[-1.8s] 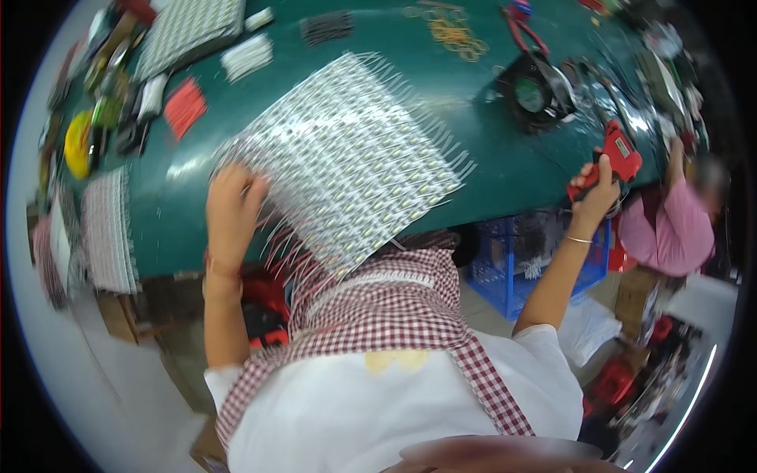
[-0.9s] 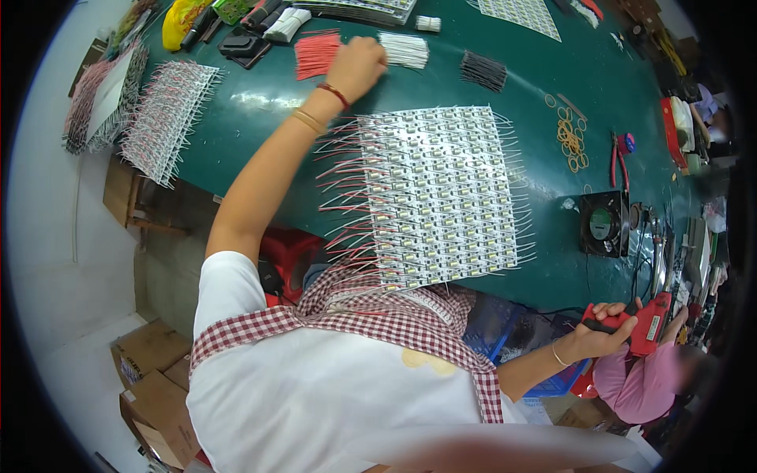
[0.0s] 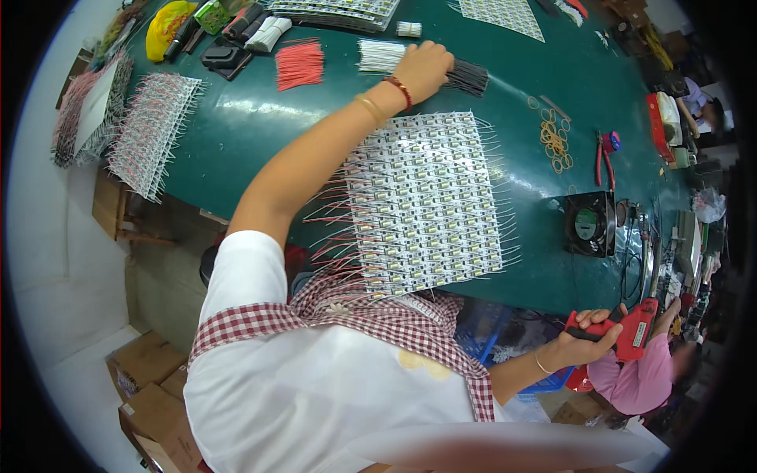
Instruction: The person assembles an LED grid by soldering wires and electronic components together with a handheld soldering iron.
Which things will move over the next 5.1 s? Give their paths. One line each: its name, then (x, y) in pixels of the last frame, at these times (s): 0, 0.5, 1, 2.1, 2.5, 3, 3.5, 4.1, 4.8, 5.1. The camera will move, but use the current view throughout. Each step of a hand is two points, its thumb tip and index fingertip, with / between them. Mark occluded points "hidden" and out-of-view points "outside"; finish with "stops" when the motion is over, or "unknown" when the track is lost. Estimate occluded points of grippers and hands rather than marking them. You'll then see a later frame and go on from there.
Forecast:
red soldering gun: (635, 330) (638, 315) (641, 315) (638, 300) (638, 300) (637, 295) (635, 290) (633, 272) (519, 138) (511, 163)
small bunch of white wires: hidden hidden hidden hidden (388, 54) (390, 61) (395, 74) (394, 89) (427, 148) (369, 115)
left hand: (444, 79)/(447, 69) (391, 70)/(389, 67) (388, 67)/(393, 63) (396, 74)/(394, 70) (394, 73)/(391, 68) (389, 66)/(399, 69) (393, 79)/(403, 77) (390, 93)/(397, 90) (418, 159)/(423, 152) (360, 113)/(366, 109)
right hand: (622, 328)/(625, 304) (623, 313)/(623, 286) (626, 314)/(627, 287) (620, 302)/(621, 273) (620, 302)/(621, 274) (619, 299)/(620, 271) (618, 294)/(617, 264) (617, 282)/(611, 248) (473, 171)/(485, 145) (488, 183)/(485, 169)

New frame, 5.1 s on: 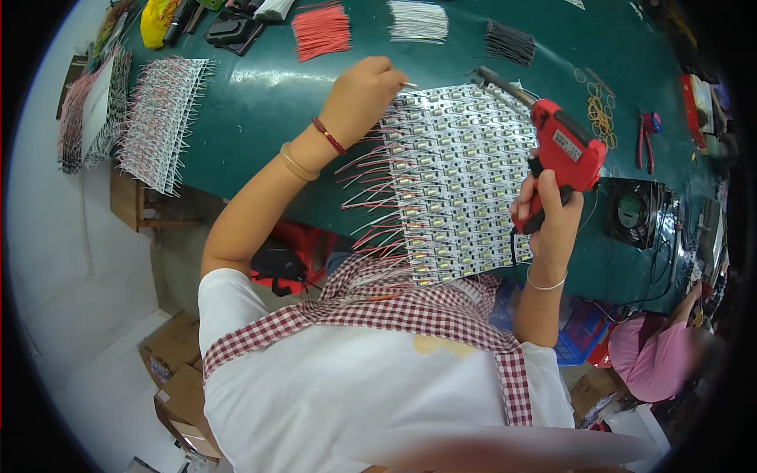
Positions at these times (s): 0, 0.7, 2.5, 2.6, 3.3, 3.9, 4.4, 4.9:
red soldering gun: (568, 148) (517, 157) (531, 159) (532, 159) (521, 176) stops
small bunch of white wires: (406, 84) (422, 95) (427, 94) (428, 94) (429, 110) stops
left hand: (396, 83)/(402, 77) (404, 109)/(419, 98) (409, 111)/(413, 104) (408, 111)/(413, 105) (408, 125)/(422, 112) stops
right hand: (545, 169)/(538, 150) (491, 180)/(493, 183) (503, 183)/(502, 186) (503, 184)/(503, 185) (503, 199)/(498, 217) (501, 200)/(500, 208) (491, 204)/(499, 198) (495, 201)/(496, 207)

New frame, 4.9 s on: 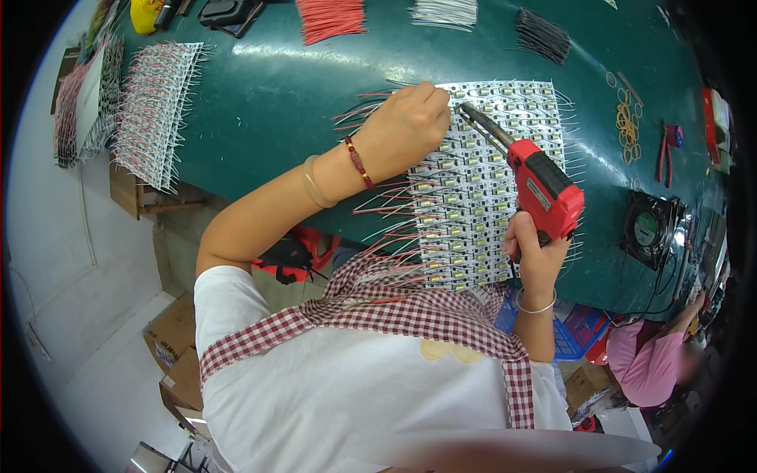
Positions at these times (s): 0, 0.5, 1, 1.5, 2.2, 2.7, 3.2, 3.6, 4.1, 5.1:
red soldering gun: (544, 189) (557, 191) (555, 208) (544, 211) (546, 210) (561, 215) (553, 229) (542, 233) (558, 243) (540, 252)
small bunch of white wires: (453, 105) (457, 104) (460, 121) (457, 125) (458, 123) (459, 122) (464, 138) (461, 141) (467, 141) (464, 158)
left hand: (433, 123)/(439, 114) (432, 124)/(437, 116) (434, 141)/(451, 128) (435, 142)/(449, 129) (433, 141)/(446, 129) (434, 138)/(447, 127) (438, 155)/(451, 144) (438, 157)/(451, 145) (437, 156)/(453, 146) (441, 169)/(458, 159)
right hand: (517, 214)/(516, 219) (532, 212)/(525, 205) (529, 230)/(527, 207) (520, 231)/(515, 234) (523, 230)/(517, 232) (531, 235)/(527, 231) (527, 250)/(528, 226) (514, 253)/(518, 236) (528, 261)/(532, 234) (511, 270)/(513, 254)

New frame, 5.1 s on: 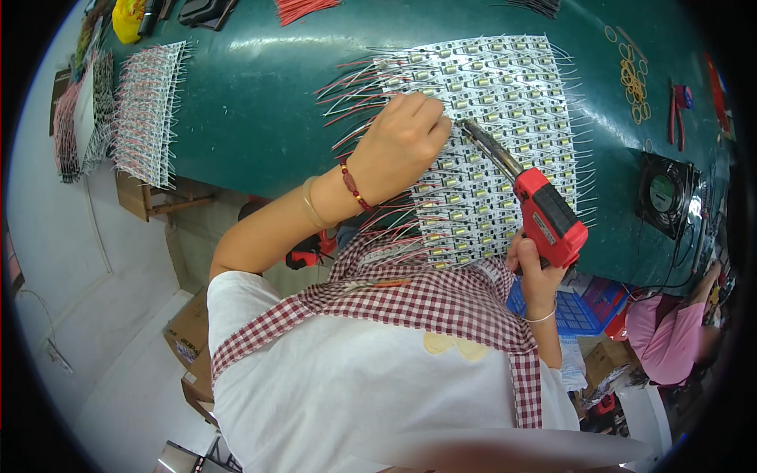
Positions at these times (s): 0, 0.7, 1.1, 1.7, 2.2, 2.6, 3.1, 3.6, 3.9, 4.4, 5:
red soldering gun: (549, 220) (550, 221) (557, 228) (554, 245) (546, 246) (549, 248) (546, 246) (549, 247) (552, 246) (553, 255) (543, 260)
small bunch of white wires: (455, 121) (454, 121) (455, 120) (462, 137) (459, 141) (459, 137) (462, 139) (460, 137) (461, 138) (458, 140) (463, 156)
left hand: (432, 135)/(449, 122) (430, 138)/(446, 126) (431, 137)/(447, 126) (434, 152)/(455, 140) (432, 152)/(450, 143) (435, 151)/(449, 143) (435, 154)/(449, 144) (439, 151)/(450, 144) (437, 151)/(447, 145) (431, 152)/(445, 140) (438, 169)/(455, 158)
right hand: (518, 240)/(520, 223) (520, 239)/(516, 245) (521, 244)/(518, 244) (524, 263)/(529, 230) (513, 259)/(511, 257) (513, 259)/(510, 254) (511, 260)/(515, 246) (514, 260)/(513, 248) (521, 262)/(517, 245) (521, 271)/(527, 235) (511, 275)/(517, 244)

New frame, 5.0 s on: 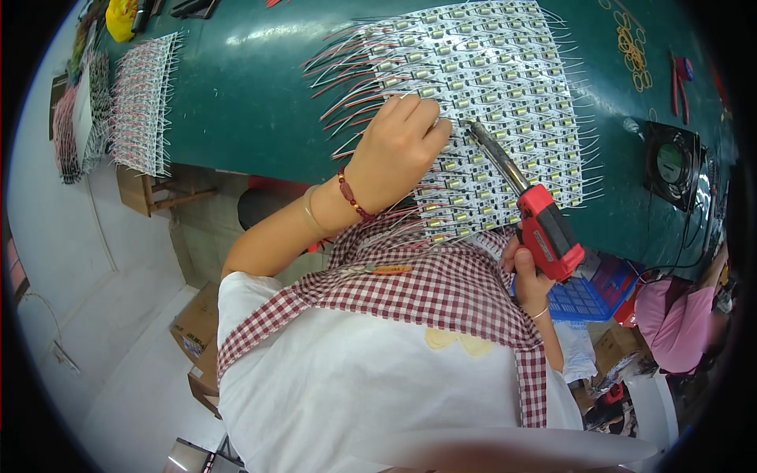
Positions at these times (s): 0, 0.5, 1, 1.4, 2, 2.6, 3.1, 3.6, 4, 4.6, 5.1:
red soldering gun: (549, 234) (549, 236) (556, 243) (549, 248) (546, 247) (552, 255) (546, 261) (548, 261) (544, 260) (548, 260) (546, 269)
small bunch of white wires: (457, 123) (456, 121) (464, 124) (457, 137) (457, 139) (466, 148) (462, 154) (459, 152) (460, 152) (458, 151) (460, 165)
left hand: (432, 138)/(448, 125) (433, 134)/(447, 125) (438, 140)/(450, 128) (432, 151)/(446, 140) (433, 152)/(449, 142) (437, 163)/(453, 153) (438, 169)/(451, 161) (436, 166)/(450, 159) (432, 166)/(450, 157) (433, 164)/(447, 156) (437, 187)/(447, 174)
right hand: (516, 251)/(521, 219) (511, 251)/(513, 230) (520, 258)/(527, 223) (515, 266)/(523, 231) (504, 265)/(513, 238) (517, 271)/(517, 247) (509, 277)/(506, 266) (515, 278)/(512, 256) (510, 273)/(507, 261) (516, 274)/(512, 265) (517, 282)/(511, 271)

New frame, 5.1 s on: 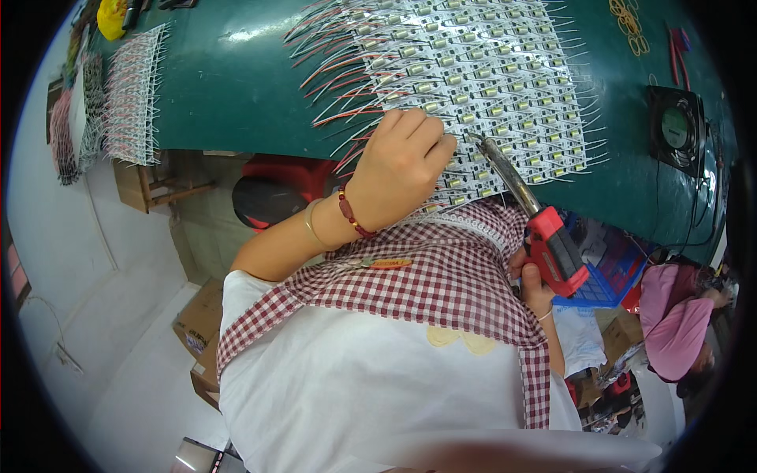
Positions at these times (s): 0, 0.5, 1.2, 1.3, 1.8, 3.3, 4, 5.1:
red soldering gun: (556, 252) (552, 253) (550, 259) (547, 258) (547, 255) (548, 252) (568, 239) (564, 237)
left hand: (436, 159)/(446, 145) (435, 149)/(450, 140) (435, 164)/(452, 155) (434, 161)/(452, 152) (434, 155)/(448, 145) (431, 152)/(444, 139) (344, 102)/(355, 88) (382, 107)/(377, 102)
right hand: (525, 266)/(519, 255) (514, 265)/(512, 258) (519, 271)/(515, 255) (512, 269)/(510, 257) (510, 266)/(508, 260) (508, 265)/(508, 252) (535, 257)/(535, 219) (530, 253)/(534, 217)

